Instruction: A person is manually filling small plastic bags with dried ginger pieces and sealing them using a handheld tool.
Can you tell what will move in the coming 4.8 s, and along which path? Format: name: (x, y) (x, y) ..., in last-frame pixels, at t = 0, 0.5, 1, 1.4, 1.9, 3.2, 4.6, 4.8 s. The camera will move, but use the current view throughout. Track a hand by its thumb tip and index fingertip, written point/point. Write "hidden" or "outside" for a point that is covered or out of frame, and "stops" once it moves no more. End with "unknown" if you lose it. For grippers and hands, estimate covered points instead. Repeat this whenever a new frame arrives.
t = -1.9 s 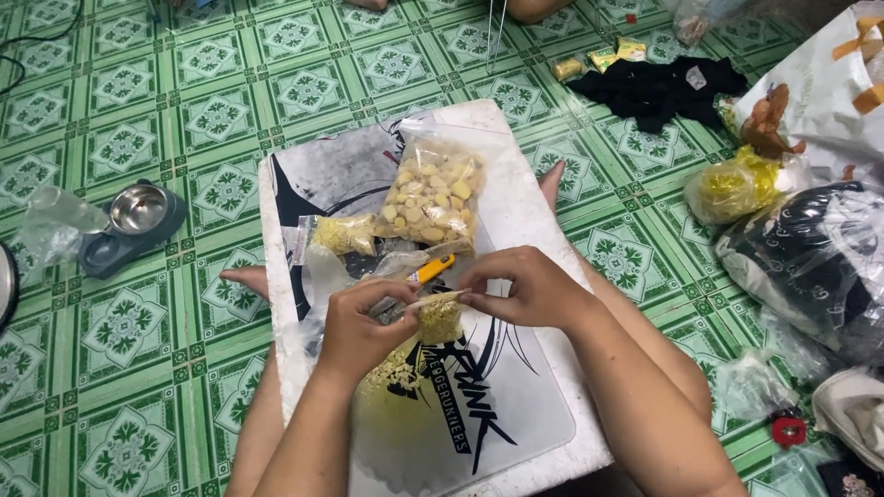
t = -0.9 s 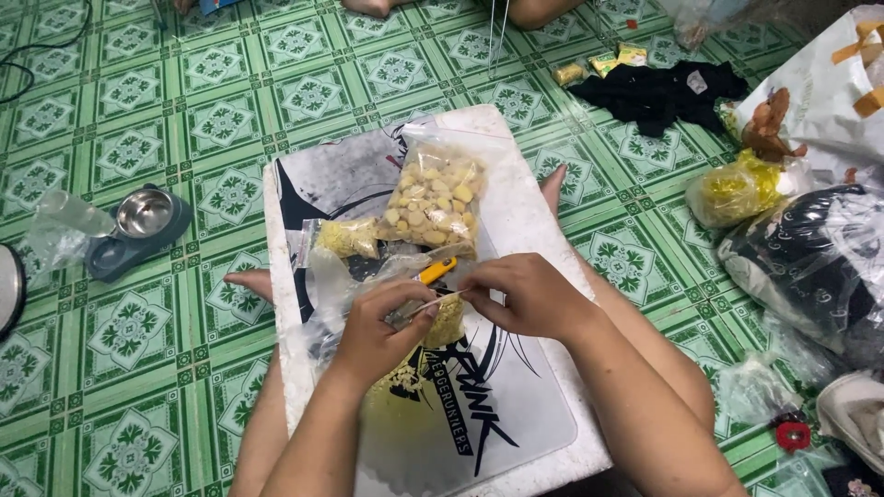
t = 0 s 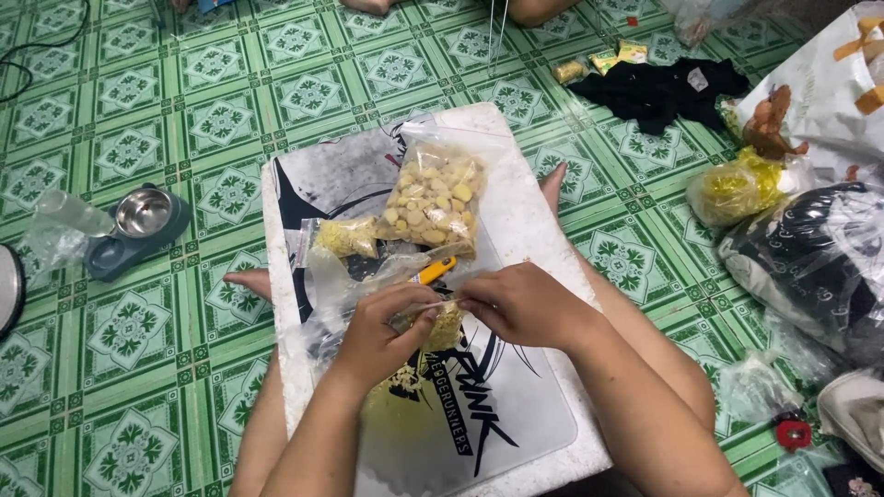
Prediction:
left hand: (433, 308)/(441, 308) (434, 316)/(449, 308) (441, 326)/(445, 316) (446, 327)/(450, 313) (446, 333)/(445, 326) (436, 305)/(437, 295) (438, 326)/(444, 317) (441, 327)/(445, 314)
right hand: (467, 302)/(468, 305) (466, 314)/(479, 318) (457, 312)/(473, 318) (454, 312)/(467, 317) (452, 320)/(464, 320) (459, 296)/(464, 293) (472, 317)/(469, 311) (477, 332)/(465, 314)

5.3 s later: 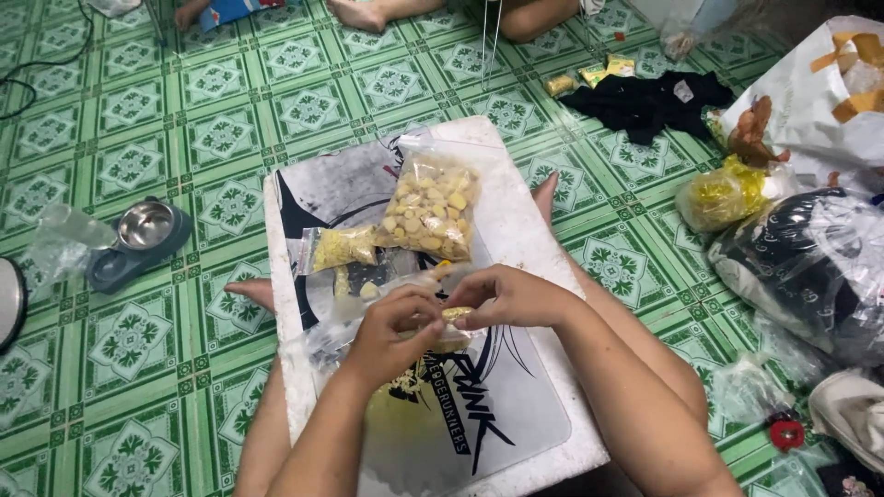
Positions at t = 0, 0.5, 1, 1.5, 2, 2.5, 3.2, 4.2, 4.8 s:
left hand: (446, 326)/(441, 324) (440, 336)/(431, 328) (439, 335)/(432, 327) (456, 354)/(443, 312) (440, 315)/(444, 320) (429, 312)/(436, 307) stops
right hand: (461, 330)/(452, 312) (458, 337)/(454, 318) (460, 338)/(456, 320) (460, 319)/(463, 318) (453, 307)/(461, 307) (456, 317)/(461, 311) (445, 303)/(446, 305) (447, 312)/(441, 306) (447, 313)/(442, 310)

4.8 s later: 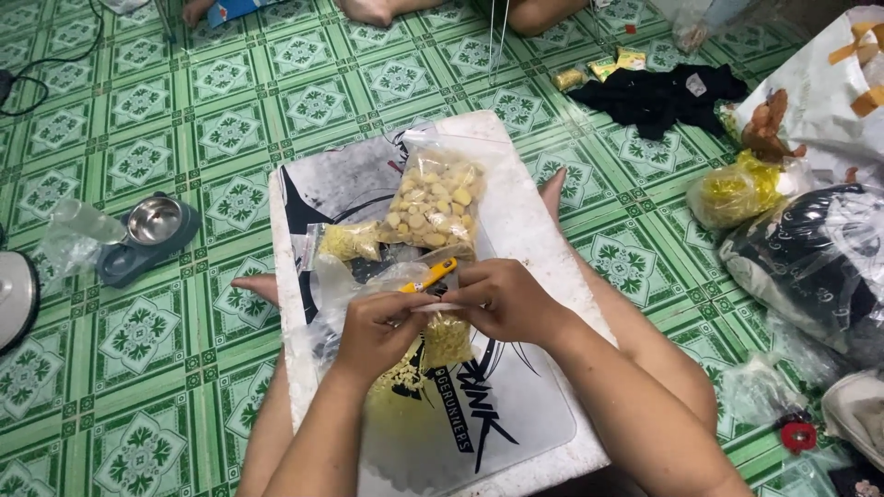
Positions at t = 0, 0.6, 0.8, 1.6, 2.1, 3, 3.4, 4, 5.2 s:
small zip bag of chopped ginger: (445, 335) (454, 336) (451, 334) (449, 327) (451, 324) (448, 326) (448, 331) (448, 334) (444, 314)
left hand: (428, 311)/(437, 301) (432, 315)/(441, 306) (427, 311)/(438, 302) (425, 310)/(432, 305) (424, 305)/(432, 308) (420, 311)/(432, 301) (439, 308)/(445, 300) (437, 305)/(445, 300) (450, 335)/(443, 285)
right hand: (449, 309)/(445, 306) (454, 302)/(455, 306) (451, 300)/(458, 307) (466, 303)/(463, 298) (467, 296)/(487, 307) (472, 302)/(485, 308) (466, 306)/(457, 301) (460, 309)/(454, 308) (458, 337)/(447, 290)

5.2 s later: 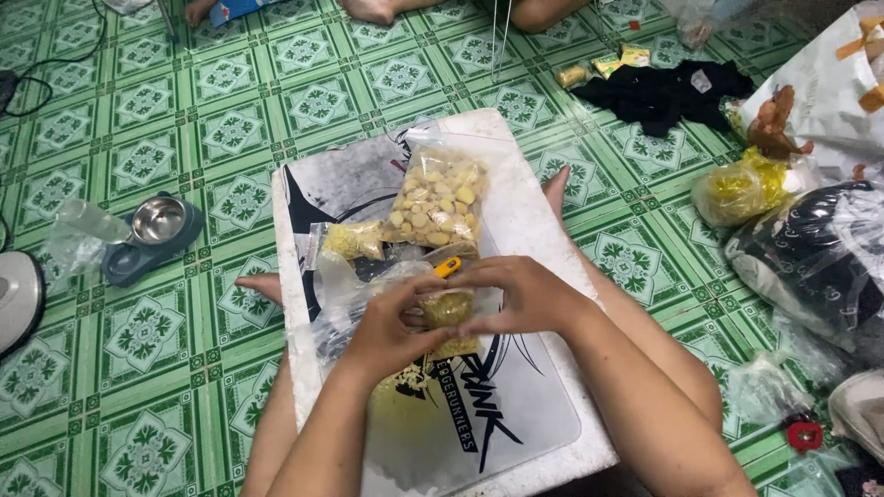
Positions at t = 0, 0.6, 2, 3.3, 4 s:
small zip bag of chopped ginger: (446, 312) (449, 309) (451, 319) (460, 325) (451, 314)
left hand: (452, 333)/(445, 284) (456, 359)/(433, 258) (456, 352)/(444, 275) (448, 310)/(451, 307) (434, 301)/(444, 292)
right hand: (459, 335)/(448, 288) (463, 347)/(439, 267) (469, 350)/(445, 288) (469, 313)/(473, 306) (470, 299)/(478, 301)

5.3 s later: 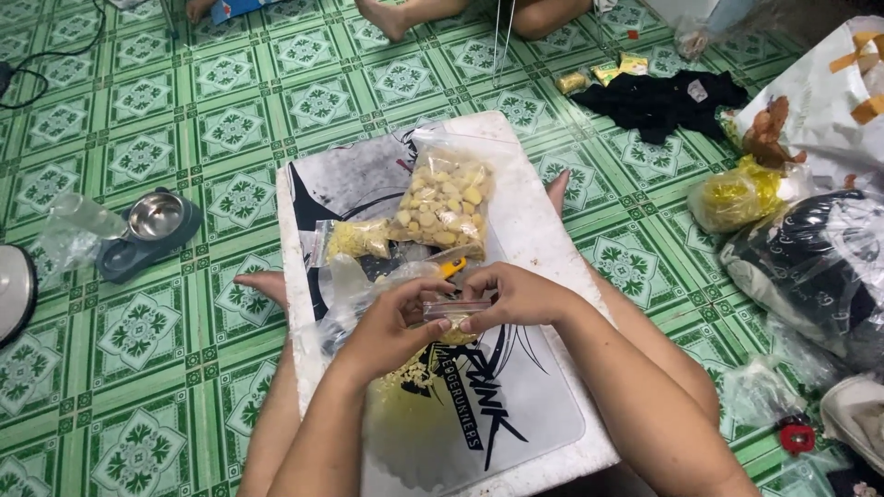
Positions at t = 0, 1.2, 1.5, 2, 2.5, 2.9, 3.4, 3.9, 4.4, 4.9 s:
left hand: (448, 329)/(452, 288) (444, 306)/(450, 302) (436, 303)/(450, 303) (438, 304)/(447, 292) (432, 302)/(432, 307) (434, 308)/(436, 310) (433, 313)/(437, 307) (440, 314)/(439, 309) (445, 307)/(447, 298) (435, 302)/(440, 292)
right hand: (465, 330)/(473, 319) (468, 310)/(464, 302) (471, 300)/(465, 297) (469, 297)/(466, 297) (464, 303)/(464, 297) (465, 301)/(467, 298) (455, 303)/(457, 304) (457, 297)/(454, 296) (459, 296)/(456, 291) (459, 289)/(447, 282)

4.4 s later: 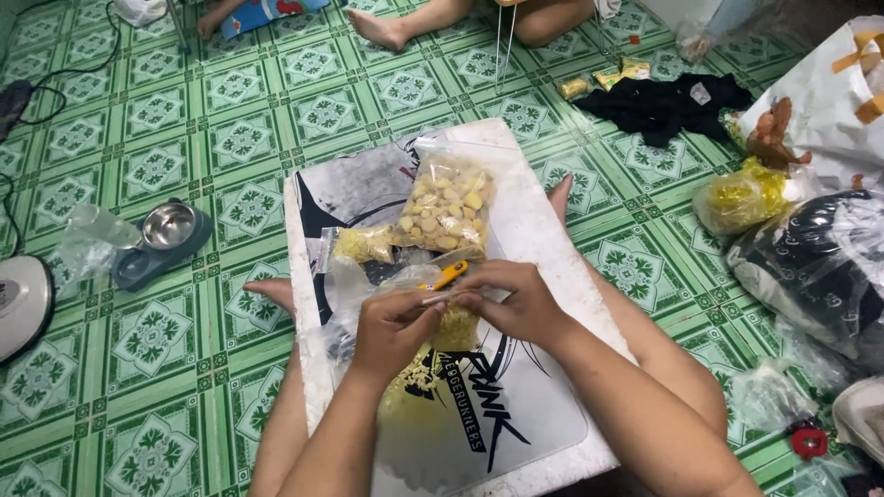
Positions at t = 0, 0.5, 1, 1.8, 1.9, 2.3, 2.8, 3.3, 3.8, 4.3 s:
small zip bag of chopped ginger: (454, 323) (449, 322) (441, 324) (442, 324) (444, 323) (444, 318) (446, 314) (433, 313) (445, 322) (433, 310)
left hand: (443, 310)/(444, 301) (432, 304)/(438, 294) (437, 304)/(437, 296) (430, 296)/(438, 289) (425, 295)/(436, 289) (447, 324)/(435, 310) (456, 309)/(437, 325) (451, 308)/(449, 297) (433, 296)/(451, 292) (409, 280)/(424, 268)
right hand: (457, 299)/(453, 294) (456, 292)/(444, 285) (449, 299)/(438, 290) (452, 298)/(442, 285) (453, 295)/(443, 283) (461, 286)/(448, 274) (466, 275)/(454, 270) (453, 291)/(451, 285) (454, 296)/(452, 293) (443, 387)/(442, 253)

